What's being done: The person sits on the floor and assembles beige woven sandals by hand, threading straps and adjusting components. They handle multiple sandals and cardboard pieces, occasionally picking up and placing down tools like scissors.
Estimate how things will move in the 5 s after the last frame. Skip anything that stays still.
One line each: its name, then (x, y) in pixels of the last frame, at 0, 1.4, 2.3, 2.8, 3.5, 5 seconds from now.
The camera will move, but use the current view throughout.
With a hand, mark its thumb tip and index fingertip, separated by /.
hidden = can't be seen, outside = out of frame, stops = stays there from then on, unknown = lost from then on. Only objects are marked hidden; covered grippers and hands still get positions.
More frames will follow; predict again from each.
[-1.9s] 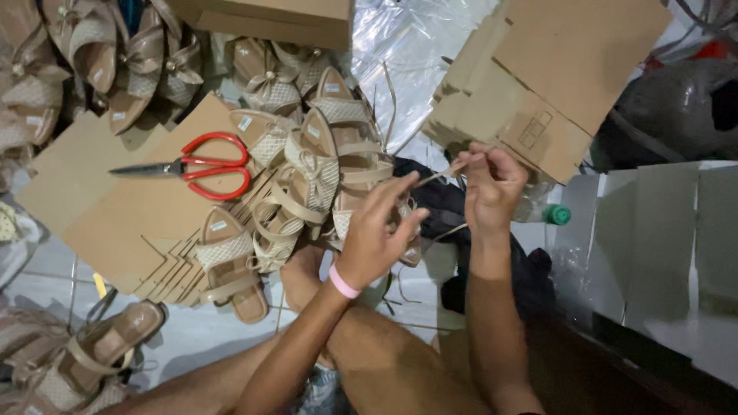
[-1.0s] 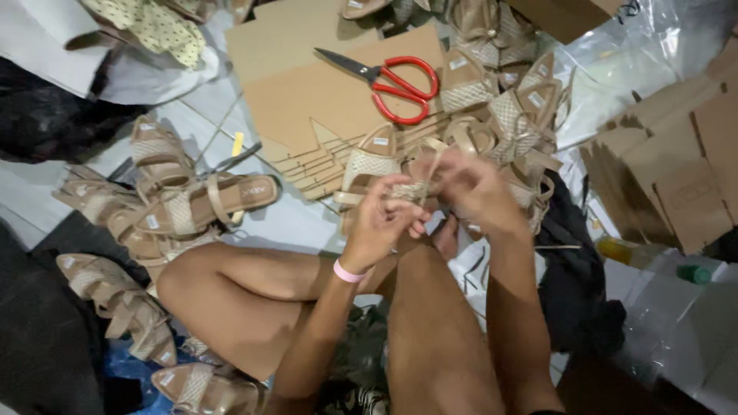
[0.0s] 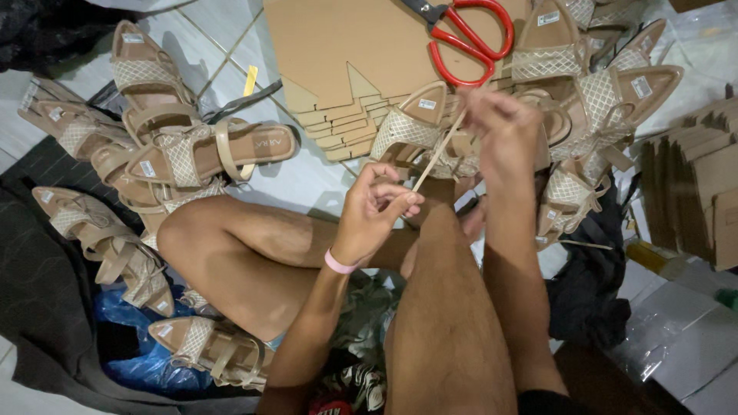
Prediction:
thin beige strap: (438, 152) (478, 105) (458, 78) (442, 75) (434, 64) (432, 63)
beige woven sandal: (406, 136) (406, 136) (384, 136) stops
left hand: (411, 197)/(397, 179) (410, 170)/(409, 157) (409, 150)/(409, 143) (410, 152)/(416, 147) (417, 151)/(419, 148) (413, 151)/(415, 144)
right hand: (475, 97)/(470, 90) (455, 151)/(449, 144) (433, 135)/(436, 128) (429, 135)/(434, 127) (425, 131)/(432, 121) (424, 134)/(430, 130)

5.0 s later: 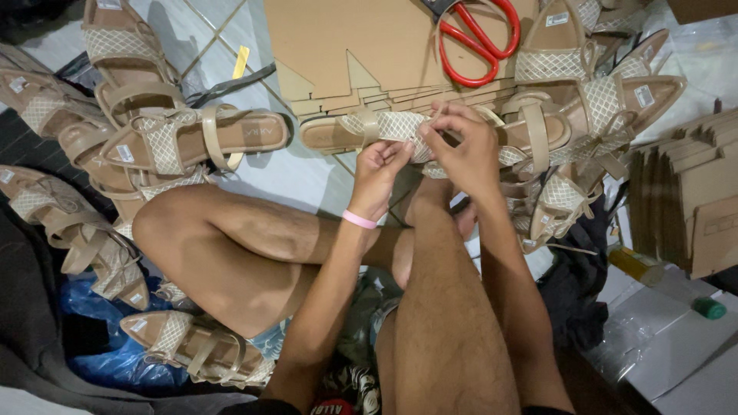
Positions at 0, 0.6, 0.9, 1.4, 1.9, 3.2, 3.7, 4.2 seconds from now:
thin beige strap: (436, 58) (436, 59) (435, 57) (436, 58) (429, 60) (426, 56) (424, 51) (426, 46)
left hand: (409, 147)/(411, 141) (407, 148)/(412, 145) (408, 147)/(413, 141) (408, 149)/(415, 139) (412, 149)/(416, 139) (406, 150)/(412, 135) (405, 138)/(409, 129) (404, 136)/(404, 127)
right hand: (423, 131)/(429, 127) (419, 132)/(428, 126) (420, 131)/(428, 126) (419, 135)/(439, 115) (422, 151)/(420, 139) (412, 139)/(417, 131) (411, 139)/(422, 135) (419, 130)/(424, 124)

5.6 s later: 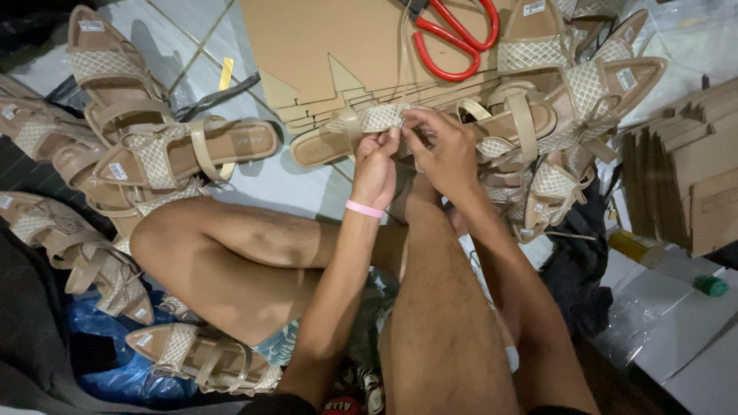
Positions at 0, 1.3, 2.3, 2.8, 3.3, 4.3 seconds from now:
thin beige strap: (402, 46) (403, 40) (397, 45) (395, 34) stops
left hand: (396, 131)/(399, 121) (392, 132)/(391, 121) (394, 130)/(395, 123) (395, 128)/(394, 120) (390, 119)/(398, 116) (389, 114)/(400, 116)
right hand: (407, 131)/(406, 109) (397, 123)/(398, 111) (397, 129)/(400, 122) (402, 125)/(403, 116) (398, 112)/(401, 102) (409, 110)/(410, 93)

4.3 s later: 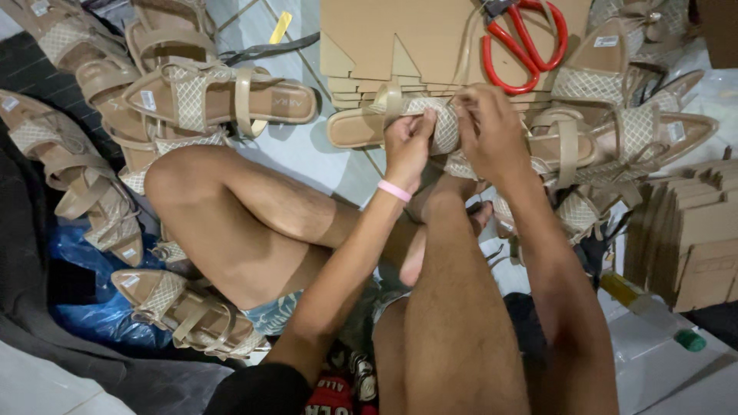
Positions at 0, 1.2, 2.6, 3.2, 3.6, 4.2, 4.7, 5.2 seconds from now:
thin beige strap: (470, 32) (463, 40) (463, 36) (477, 27) (475, 28) (465, 38) (464, 39) (464, 47)
beige woven sandal: (413, 122) (410, 123) (415, 125) (426, 125) (411, 128) (406, 137) stops
left hand: (432, 110)/(441, 115) (413, 132)/(408, 132) (423, 121)/(422, 107) (410, 122)/(410, 106) (411, 147)/(407, 141) (413, 148)/(413, 143) (416, 139)/(418, 136) (422, 148)/(428, 135)
right hand: (459, 110)/(465, 94) (452, 127)/(441, 113) (452, 130)/(445, 106) (448, 127)/(450, 80) (435, 129)/(438, 93) (437, 135)/(436, 110) (438, 134)/(436, 112) (444, 143)/(444, 123)

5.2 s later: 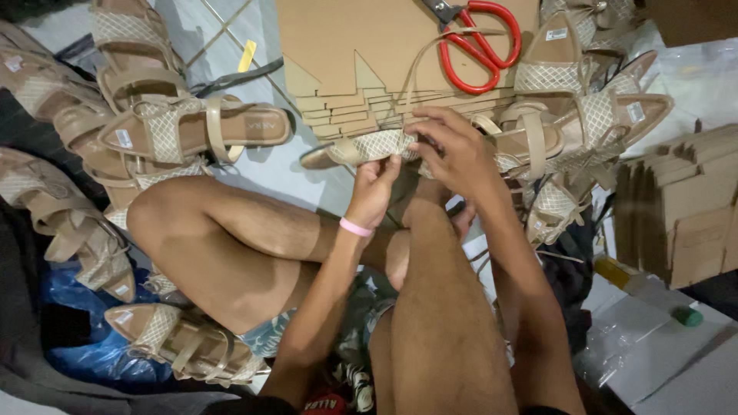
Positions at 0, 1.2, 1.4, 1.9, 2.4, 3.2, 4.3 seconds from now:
thin beige strap: (420, 55) (415, 30) (415, 29) (413, 30) (412, 29) stops
beige woven sandal: (378, 146) (391, 104) stops
left hand: (397, 155)/(402, 141) (418, 117)/(423, 114) (421, 118)/(424, 114) (416, 121)/(417, 111) (417, 113)/(420, 108) (423, 108)/(427, 106) (418, 112)/(421, 111)
right hand: (415, 147)/(411, 129) (434, 116)/(438, 105) (432, 115)/(432, 105) (428, 113)/(438, 115) (428, 106)/(441, 103) (437, 110)/(439, 89) (436, 113)/(437, 105)

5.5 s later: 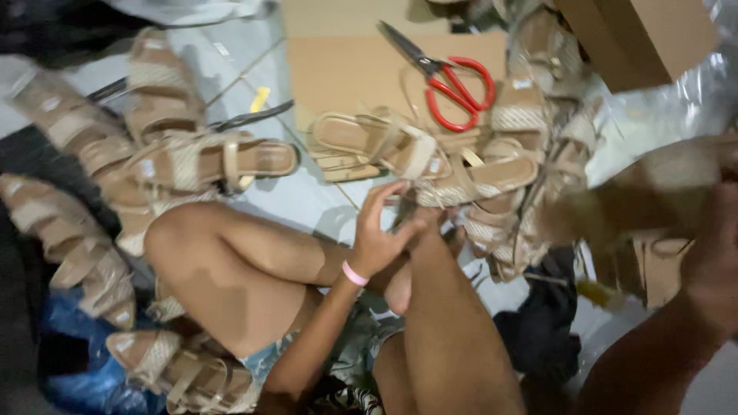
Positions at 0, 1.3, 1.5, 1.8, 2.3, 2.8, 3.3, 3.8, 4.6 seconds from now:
thin beige strap: (404, 78) (404, 78) (404, 78) (404, 78) (404, 78) (404, 78) (404, 78) (396, 82) (382, 88)
beige woven sandal: (378, 143) (378, 143) (378, 143) (378, 143) (378, 143) (378, 143) (378, 143) (411, 156) (383, 166)
beige woven sandal: (646, 190) (129, 254) outside outside outside stops
left hand: (428, 225)/(406, 179) (60, 367)/(44, 362) outside outside (103, 340)/(92, 338) (326, 241)/(320, 234) (389, 169)/(380, 156) (416, 149)/(418, 139) (379, 143)/(386, 128)
right hand: (679, 201)/(693, 183) (283, 163)/(264, 151) (300, 140)/(283, 121) (302, 134)/(291, 118) (342, 157)/(327, 145) (476, 131)/(476, 124) (453, 144)/(454, 132) (428, 153)/(424, 127) (370, 160)/(360, 129)

